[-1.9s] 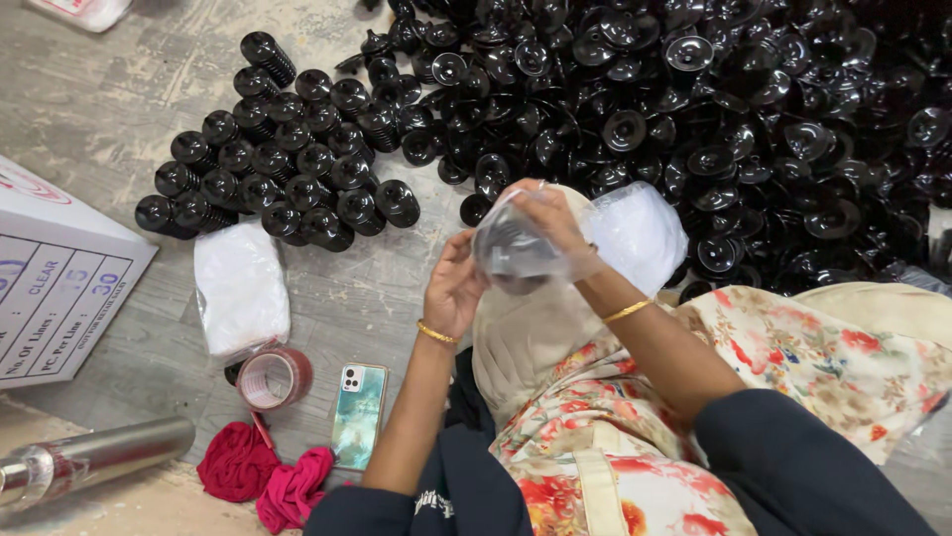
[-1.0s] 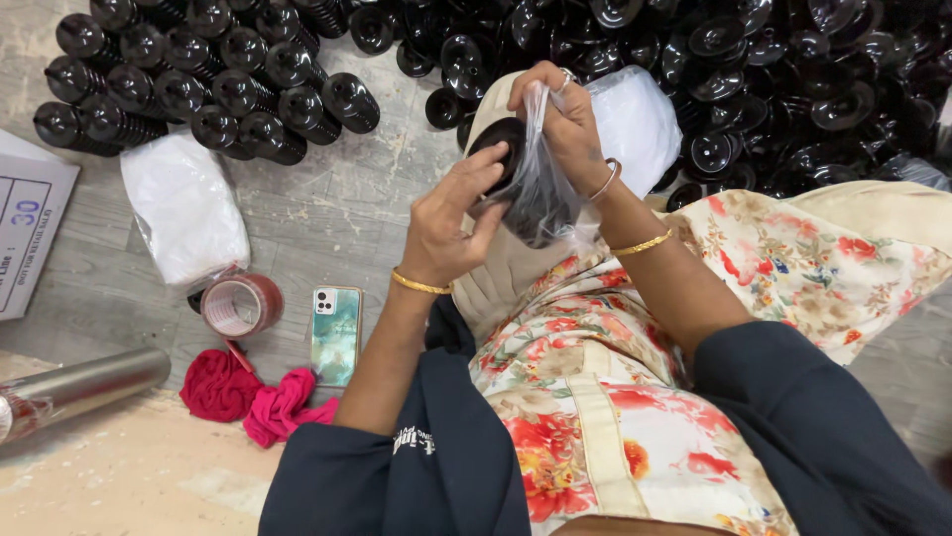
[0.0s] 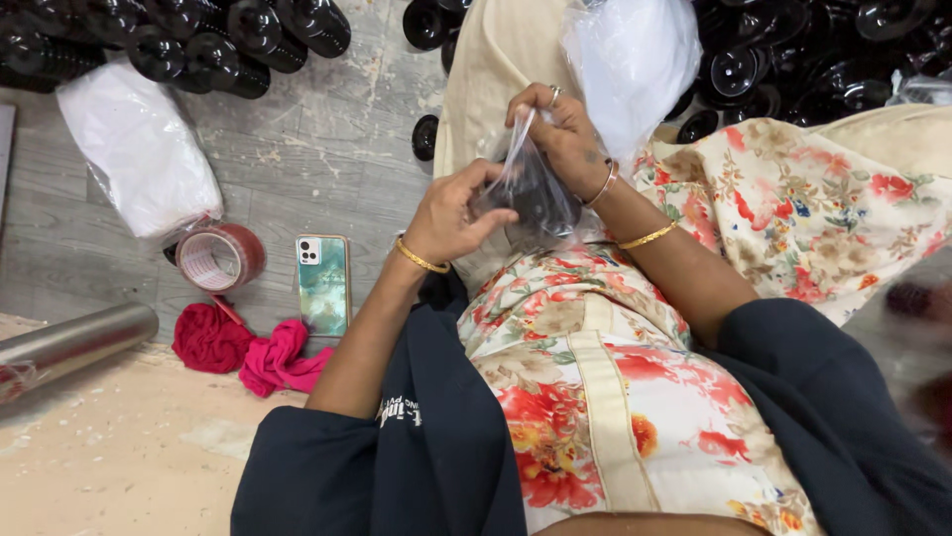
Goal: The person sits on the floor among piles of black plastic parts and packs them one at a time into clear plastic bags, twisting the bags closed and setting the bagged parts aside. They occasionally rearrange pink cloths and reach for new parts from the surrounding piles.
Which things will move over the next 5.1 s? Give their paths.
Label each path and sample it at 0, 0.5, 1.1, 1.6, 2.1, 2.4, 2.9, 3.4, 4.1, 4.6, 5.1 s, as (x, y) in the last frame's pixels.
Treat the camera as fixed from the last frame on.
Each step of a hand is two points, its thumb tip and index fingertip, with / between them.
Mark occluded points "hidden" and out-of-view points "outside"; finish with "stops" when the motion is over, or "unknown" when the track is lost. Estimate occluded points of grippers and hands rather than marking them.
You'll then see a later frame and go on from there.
stack of black plastic discs: (533, 198) (527, 194) (537, 192) (531, 195) (538, 222) (527, 211) (539, 217) (518, 152) (559, 155) (576, 119) (583, 93)
clear plastic bag: (533, 188) (529, 195) (535, 195) (528, 193) (544, 215) (536, 222) (552, 220) (527, 141) (574, 153) (573, 119) (583, 97)
left hand: (511, 215)/(504, 182) (500, 189)/(490, 172) (511, 212)/(512, 173) (494, 192)/(492, 184) (504, 207)/(509, 196) (483, 242)/(495, 233) (490, 263)/(493, 248) (481, 155)/(498, 126) (559, 234)/(570, 226) (534, 146)/(557, 119) (542, 151)/(570, 118)
right hand: (519, 109)/(515, 122) (526, 247)/(557, 163) (526, 236)/(548, 154) (522, 225)/(538, 147) (552, 171)/(555, 175) (586, 198)/(601, 185) (604, 190)/(598, 186) (628, 138)/(574, 108) (603, 105)/(602, 121) (572, 155)/(562, 152) (586, 143)/(586, 121)

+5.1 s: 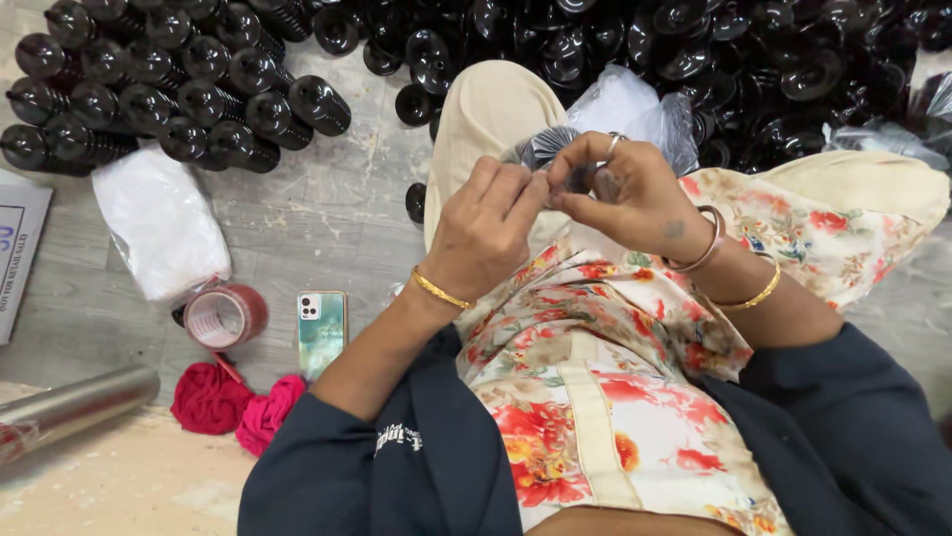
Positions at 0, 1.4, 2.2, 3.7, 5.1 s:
stack of black plastic discs: (552, 158) (525, 170) (537, 243) (495, 202) (511, 195)
clear plastic bag: (552, 161) (526, 171) (541, 239) (495, 202) (513, 196)
left hand: (521, 207)/(542, 178) (522, 218)/(529, 195) (522, 215)/(532, 200) (499, 226)/(499, 220) (492, 219)/(499, 203)
right hand: (558, 199)/(557, 180) (544, 194)/(548, 190) (543, 187)/(543, 193) (531, 212)/(511, 186) (542, 160)/(544, 167)

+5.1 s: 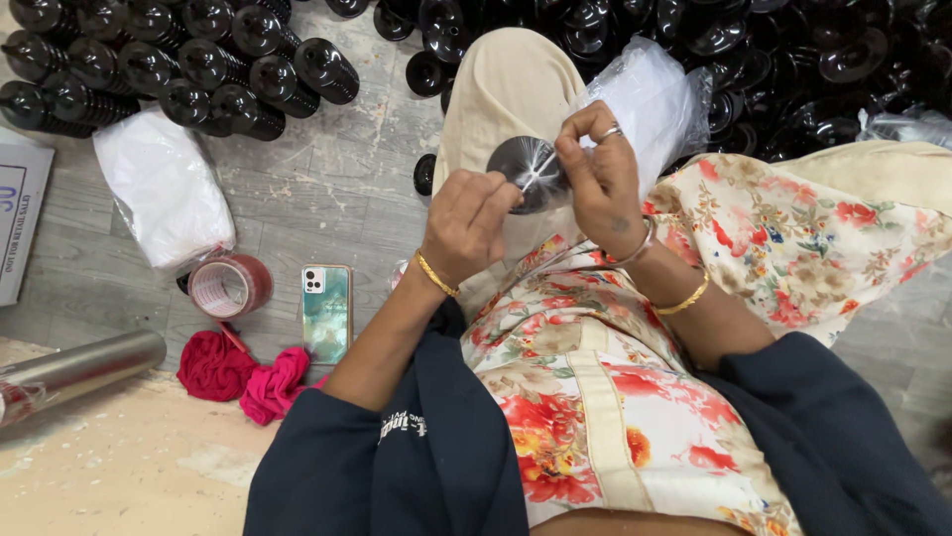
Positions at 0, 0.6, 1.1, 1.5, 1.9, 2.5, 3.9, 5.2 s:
stack of black plastic discs: (326, 70) (326, 70) (326, 70) (326, 70) (326, 70) (326, 70) (326, 70) (379, 164)
clear plastic bag: hidden (603, 164) (596, 168) (529, 130) (529, 156) (534, 176) (476, 199) (384, 162)
right hand: (561, 138)/(563, 146) (603, 143)/(602, 96) (595, 136)/(614, 126) (527, 128)/(540, 115) (537, 97)/(551, 92) (584, 226)/(593, 150) (448, 109)/(443, 138) (376, 124)/(391, 140)

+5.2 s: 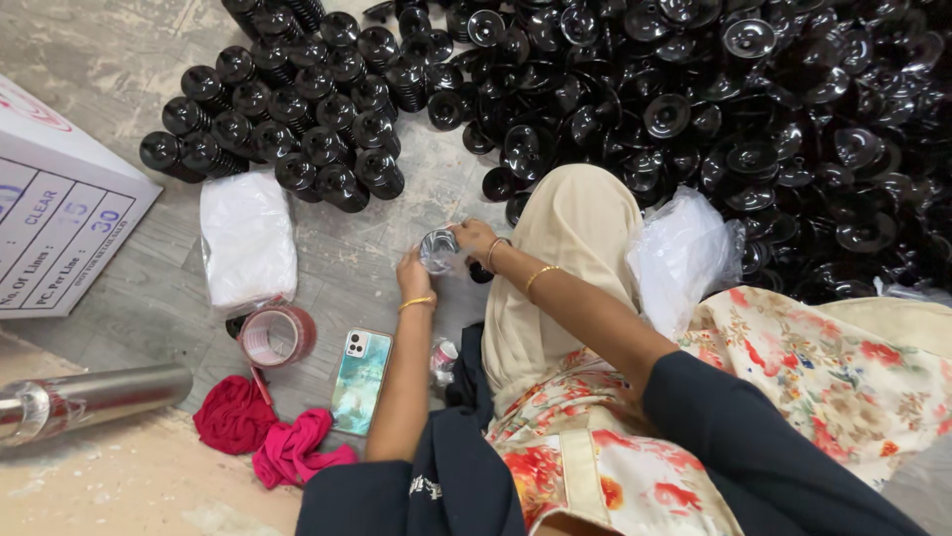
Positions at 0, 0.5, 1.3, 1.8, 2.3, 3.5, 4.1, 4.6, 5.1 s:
stack of black plastic discs: (439, 252) (500, 268) (531, 273) (571, 279) (554, 273) (564, 283) (566, 292) (574, 269) (568, 286)
clear plastic bag: (440, 250) (500, 265) (533, 262) (574, 267) (555, 264) (564, 276) (568, 288) (575, 264) (562, 276)
left hand: (416, 235)/(426, 229) (474, 272)/(476, 270) (499, 256)/(499, 247) (543, 317)/(562, 307) (547, 268)/(549, 263) (558, 279)/(561, 267) (555, 270)/(556, 263) (536, 286)/(548, 269) (566, 307)/(577, 297)
right hand: (443, 219)/(451, 233) (506, 263)/(525, 256) (589, 246)/(571, 226) (603, 208)/(601, 223) (570, 274)/(573, 274) (582, 270)/(562, 246) (575, 271)/(570, 246) (609, 244)/(616, 242) (569, 261)/(571, 268)

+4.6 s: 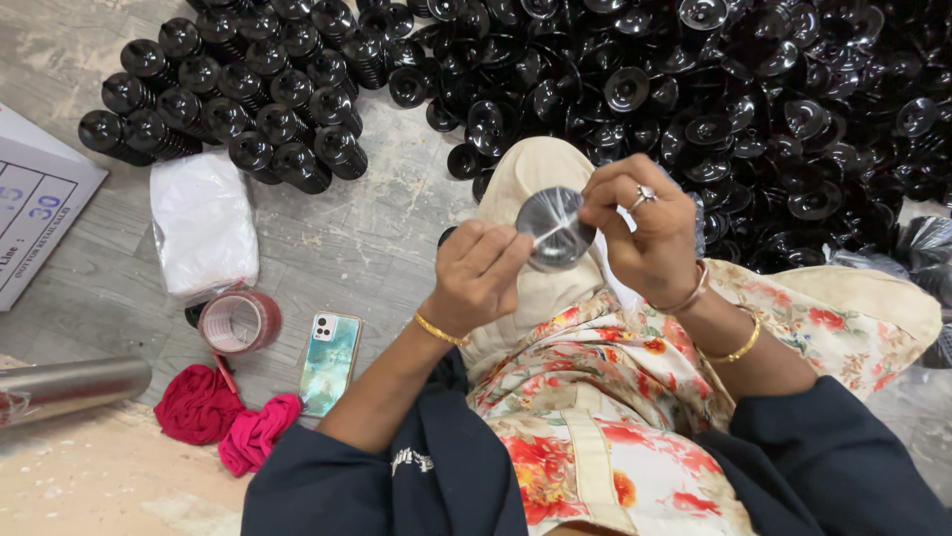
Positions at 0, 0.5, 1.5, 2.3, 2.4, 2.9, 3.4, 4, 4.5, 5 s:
stack of black plastic discs: (553, 229) (546, 252) (535, 287) (548, 283) (547, 289) (546, 305) (546, 304) (532, 305) hidden hidden
clear plastic bag: (553, 229) (541, 244) (535, 287) (546, 281) (546, 288) (546, 303) (546, 304) (537, 300) hidden hidden
left hand: (514, 254)/(526, 234) (545, 275)/(556, 265) (521, 268)/(536, 250) (528, 268)/(527, 261) (529, 270)/(527, 264) (529, 277)/(525, 272) (527, 283)/(526, 275) (493, 281)/(489, 277) unknown
right hand: (588, 207)/(596, 204) (548, 230)/(549, 237) (549, 262)/(548, 220) (543, 262)/(531, 245) (543, 267)/(531, 255) (549, 259)/(547, 261) (542, 280)/(533, 270) (571, 265)/(568, 256) (742, 517)/(745, 498) outside/(746, 524)

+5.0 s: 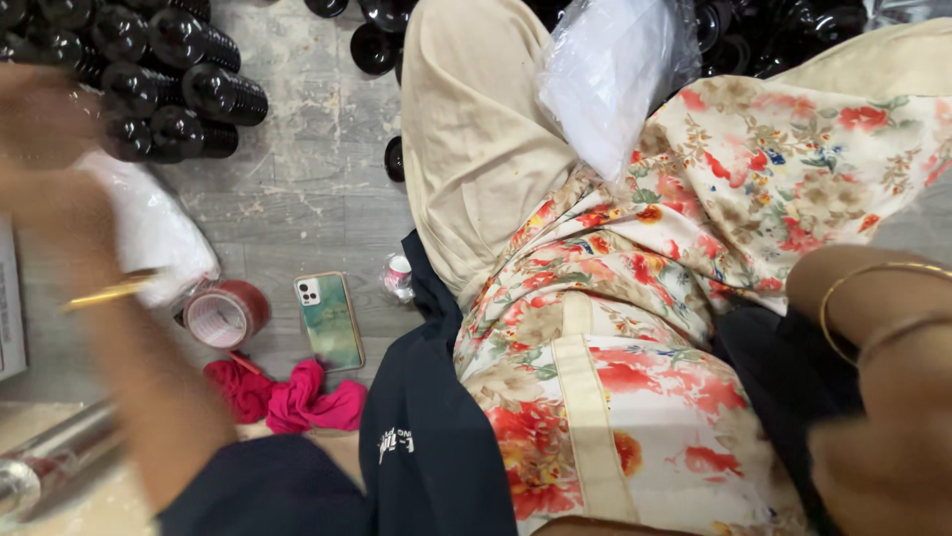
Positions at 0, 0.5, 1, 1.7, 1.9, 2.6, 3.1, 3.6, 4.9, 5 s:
stack of black plastic discs: (225, 95) (225, 95) (225, 95) (225, 95) (225, 95) (275, 109) (286, 148) (286, 148) (328, 133) (334, 132)
clear plastic bag: hidden hidden (516, 95) (551, 210) (524, 195) (506, 159) (477, 135) (476, 146) (328, 103) (328, 103)
left hand: (187, 112)/(178, 91) (494, 139)/(493, 131) (501, 117)/(497, 93) (500, 172)/(507, 159) (366, 130)/(364, 112) (290, 108)/(270, 92) (389, 155)/(383, 124) (358, 12)/outside (292, 136)/(292, 124) (302, 138)/(307, 130)
right hand: outside/(773, 489) (596, 80)/(637, 38) (508, 172)/(490, 145) (527, 154)/(512, 70) (513, 117)/(507, 101) (441, 86)/(440, 90) (426, 63)/(429, 74) (440, 70)/(438, 57) (331, 104)/(328, 90) (350, 112)/(352, 100)

